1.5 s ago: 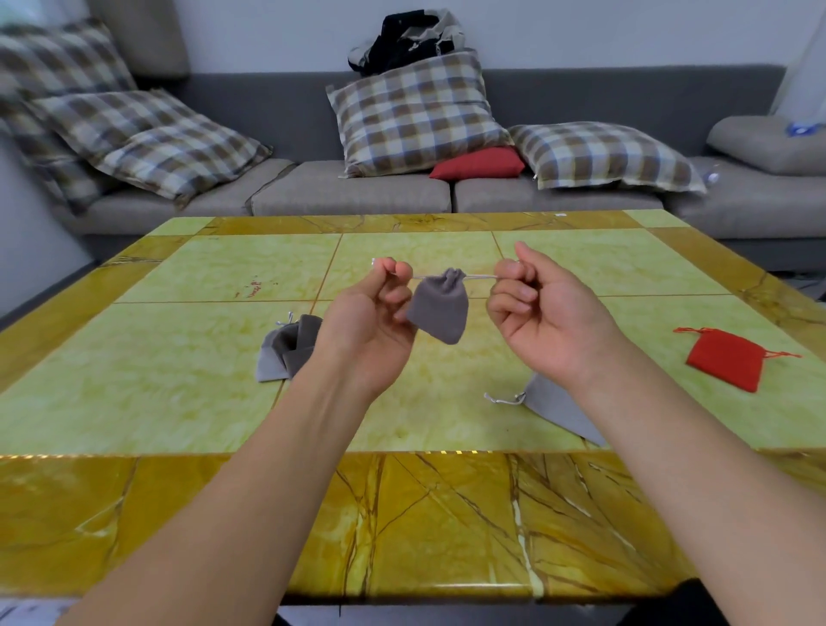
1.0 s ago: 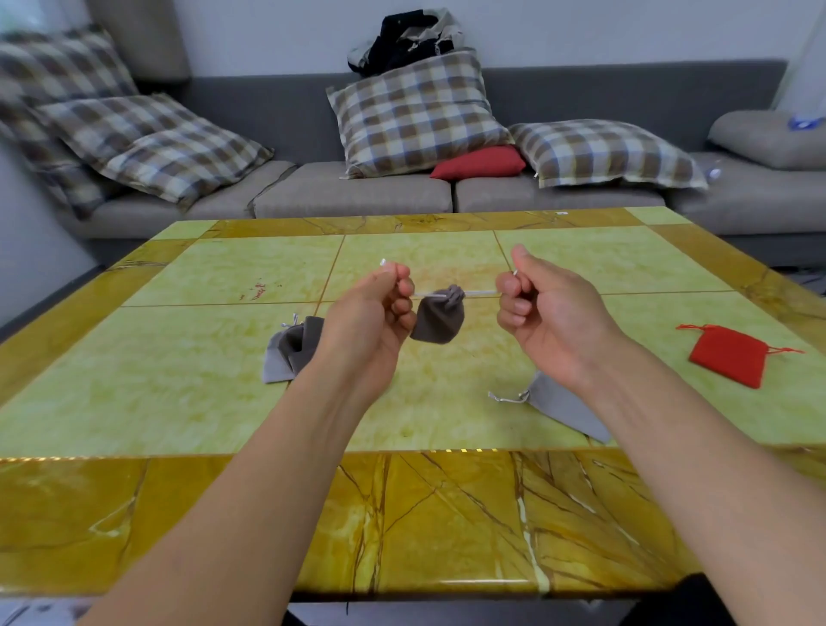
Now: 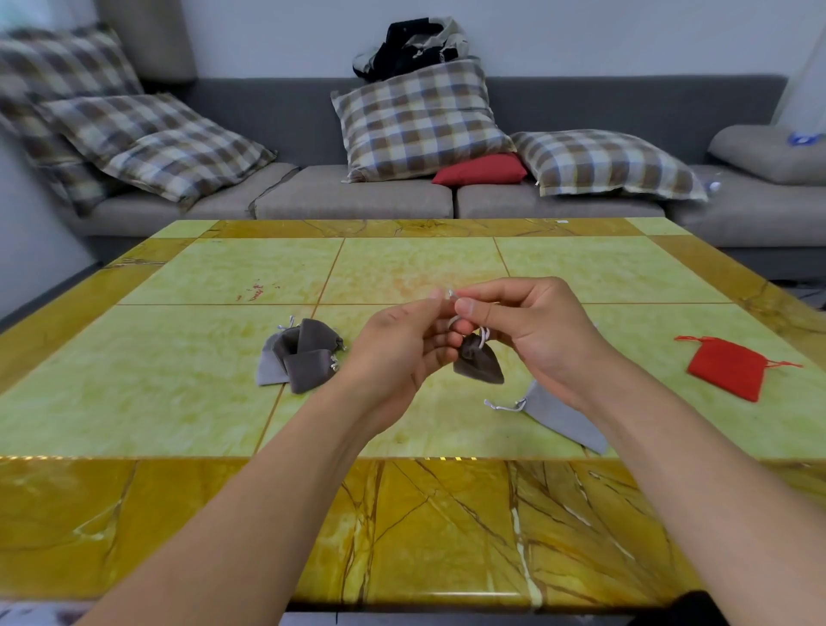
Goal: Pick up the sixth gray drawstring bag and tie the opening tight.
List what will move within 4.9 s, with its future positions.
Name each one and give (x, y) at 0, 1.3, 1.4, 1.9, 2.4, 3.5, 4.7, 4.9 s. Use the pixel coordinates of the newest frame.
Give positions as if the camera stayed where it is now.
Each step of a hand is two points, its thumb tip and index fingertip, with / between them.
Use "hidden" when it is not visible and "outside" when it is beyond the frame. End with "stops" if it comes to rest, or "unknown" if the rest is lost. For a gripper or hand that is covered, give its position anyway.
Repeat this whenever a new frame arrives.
small dark gray drawstring bag: (479, 361) (449, 347) (451, 348) (442, 377) (434, 379) (445, 384) (472, 331) (484, 310)
left hand: (444, 290)/(471, 313) (459, 314)/(461, 311) (459, 311)/(459, 307) (452, 298)/(454, 320) (454, 308)/(452, 324) (470, 328)/(472, 327) (415, 284)/(429, 289) (422, 274)/(437, 278)
right hand: (461, 307)/(454, 295) (456, 338)/(458, 333) (452, 337)/(457, 336) (471, 300)/(451, 318) (470, 309)/(465, 325) (460, 349)/(457, 335) (492, 264)/(512, 290) (506, 250)/(528, 275)

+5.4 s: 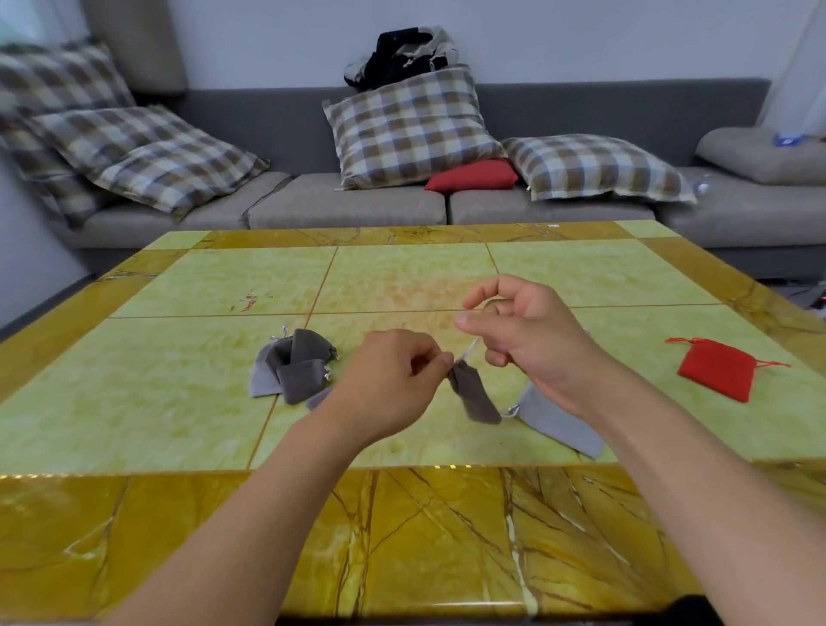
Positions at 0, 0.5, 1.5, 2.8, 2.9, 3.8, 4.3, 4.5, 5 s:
small dark gray drawstring bag: (474, 392) (457, 397) (426, 373) (430, 386) (431, 393) (434, 390) (433, 382) (426, 382) (436, 385)
left hand: (451, 348)/(445, 373) (444, 361)/(437, 382) (437, 328)/(454, 342) (437, 346)/(437, 338) (440, 349)/(437, 339) (439, 340)/(445, 354) (443, 333)/(452, 349) (442, 334)/(452, 349) (442, 345)/(445, 347)
right hand: (459, 321)/(467, 315) (448, 361)/(473, 380) (459, 343)/(460, 361) (458, 341)/(456, 326) (459, 350)/(453, 331) (450, 329)/(450, 341) (453, 322)/(449, 327) (454, 334)/(440, 319) (452, 332)/(451, 333)

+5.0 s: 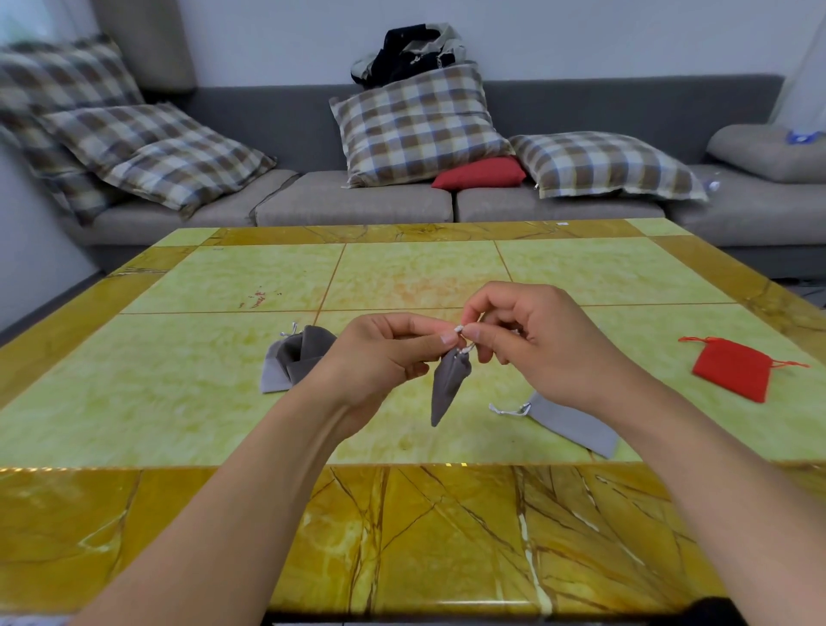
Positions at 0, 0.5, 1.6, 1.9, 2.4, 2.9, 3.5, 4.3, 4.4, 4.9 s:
small dark gray drawstring bag: (449, 382) (446, 400) (466, 376) (469, 374) (481, 373) (472, 367) (477, 373) (473, 360) (478, 355) (458, 357)
left hand: (455, 342)/(458, 344) (461, 355)/(453, 331) (455, 326)/(460, 321) (454, 322)/(461, 319) (452, 322)/(454, 313) (447, 314)/(456, 309) (461, 323)/(468, 320) (443, 312)/(444, 317) (442, 311)/(447, 316) (443, 305)/(455, 304)
right hand: (466, 329)/(464, 330) (457, 361)/(443, 357) (465, 335)/(460, 335) (462, 337)/(459, 332) (466, 322)/(450, 339) (463, 317)/(447, 329) (461, 319)/(459, 333) (474, 307)/(468, 326) (477, 300)/(471, 323) (472, 301)/(458, 326)

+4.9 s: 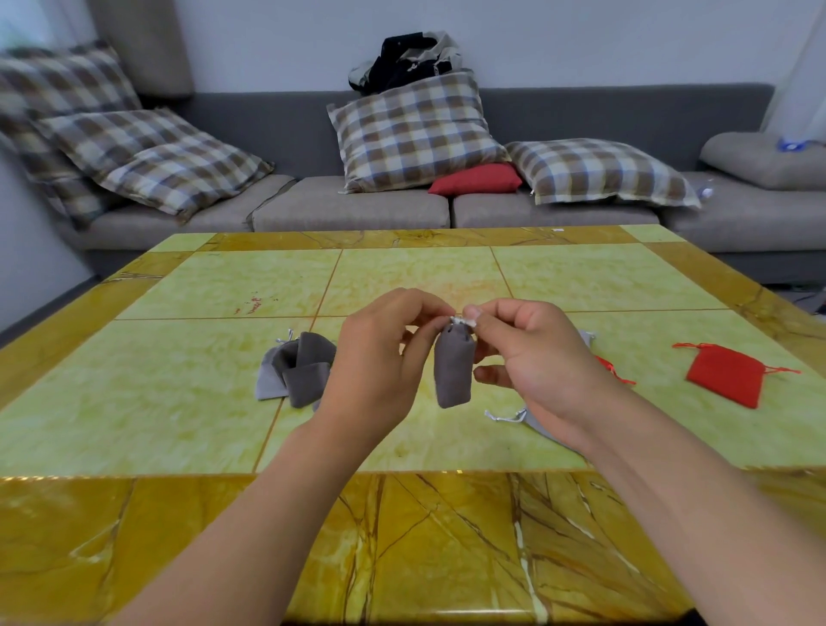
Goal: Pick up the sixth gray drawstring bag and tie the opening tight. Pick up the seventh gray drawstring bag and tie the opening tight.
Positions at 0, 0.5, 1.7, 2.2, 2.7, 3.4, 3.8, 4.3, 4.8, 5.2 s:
small dark gray drawstring bag: (453, 365) (460, 335) (267, 437) stops
larger light gray drawstring bag: (539, 427) (539, 427) (564, 435) (458, 378) (447, 365) (446, 333) (453, 337) (460, 405) (481, 429) (463, 404)
left hand: (439, 313)/(450, 312) (441, 300)/(452, 303) (432, 369)/(416, 369) (461, 323)/(464, 346) (422, 307)/(442, 318) (369, 287)/(377, 284) (358, 278)/(369, 281) (443, 291)/(462, 306) (466, 314)/(498, 331) (457, 313)/(472, 340)
right hand: (467, 309)/(453, 334) (484, 291)/(471, 311) (533, 423)/(549, 402) (470, 366)/(469, 348) (475, 312)/(461, 322) (521, 275)/(513, 279) (532, 271)/(532, 280) (468, 287)/(458, 298) (455, 313)/(449, 312) (472, 317)/(458, 321)

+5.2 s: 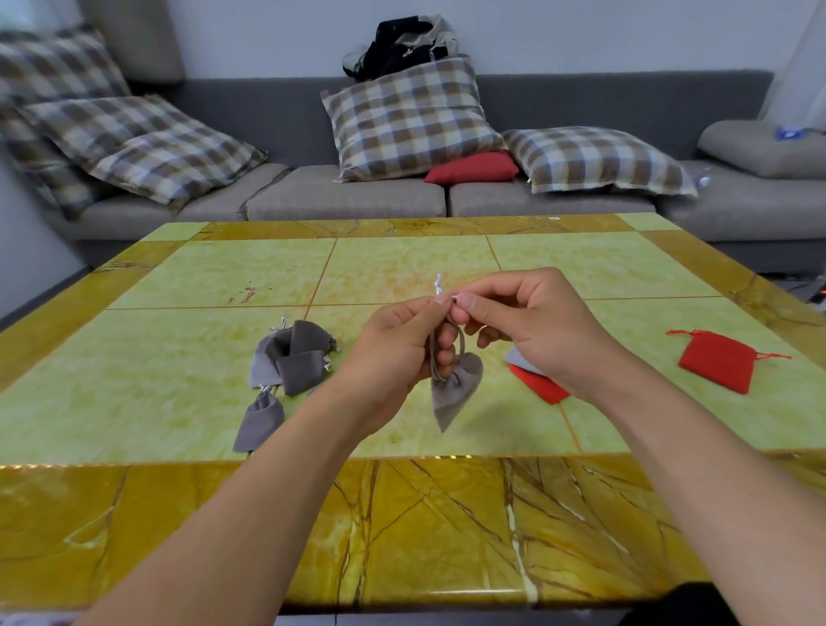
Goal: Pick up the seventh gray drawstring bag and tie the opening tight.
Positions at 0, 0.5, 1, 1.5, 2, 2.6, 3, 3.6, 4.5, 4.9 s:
larger light gray drawstring bag: (454, 388) (464, 390) (432, 411) (439, 374) (438, 366) (437, 303) (436, 393) (436, 401) (429, 403) (424, 409)
left hand: (449, 298)/(464, 325) (447, 308)/(455, 301) (435, 303)/(448, 290) (435, 301)/(442, 288) (429, 302)/(433, 296) (363, 271)/(358, 259) (416, 362)/(413, 358) (456, 319)/(461, 355) (442, 331)/(457, 348) (440, 341)/(448, 341)
right hand: (465, 303)/(450, 307) (446, 336)/(463, 340) (442, 328)/(420, 323) (467, 276)/(454, 280) (477, 270)/(466, 273) (498, 265)/(486, 269) (436, 381)/(478, 380) (456, 342)/(499, 353) (451, 338)/(441, 332) (453, 345)/(458, 343)

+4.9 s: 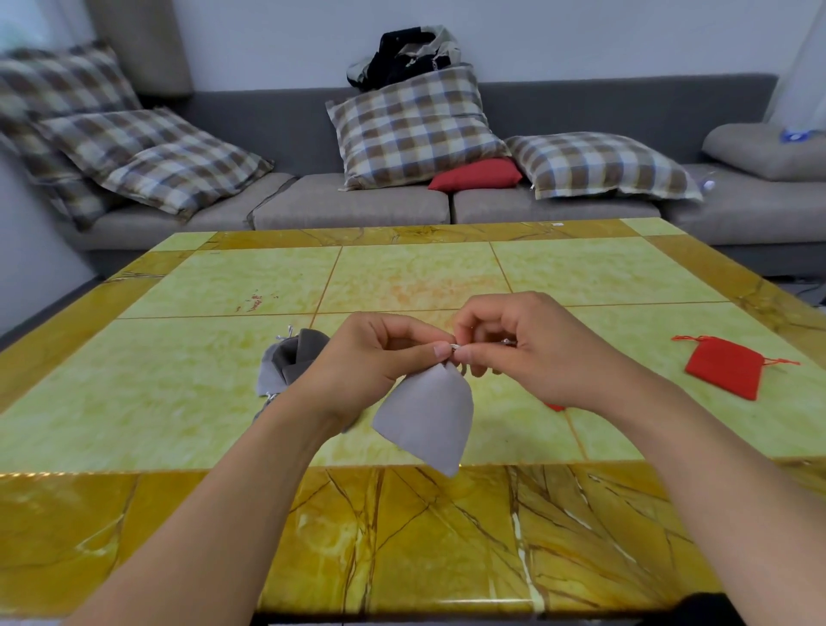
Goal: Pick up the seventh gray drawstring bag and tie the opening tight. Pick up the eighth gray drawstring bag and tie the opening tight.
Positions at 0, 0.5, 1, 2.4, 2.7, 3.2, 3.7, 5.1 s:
larger light gray drawstring bag: (429, 417) (467, 441) (475, 398) (470, 400) (467, 405) (457, 356) (376, 348) (334, 357)
light gray drawstring bag: (541, 365) (541, 365) (541, 365) (541, 365) (541, 365) (541, 365) (541, 365) (447, 362)
red drawstring bag: (555, 407) (555, 407) (555, 407) (555, 407) (555, 407) (555, 407) (555, 407) (457, 417)
left hand: (444, 349)/(452, 349) (465, 375)/(472, 346) (458, 334)/(464, 314) (455, 337)/(462, 328) (468, 336)/(473, 332) (425, 300)/(430, 305) (350, 314)/(349, 326) (442, 313)/(454, 327)
right hand: (457, 353)/(462, 351) (456, 354)/(449, 354) (461, 334)/(462, 335) (458, 320)/(452, 337) (460, 327)/(466, 344) (488, 298)/(486, 320) (527, 314)/(527, 320) (468, 351)/(469, 332)

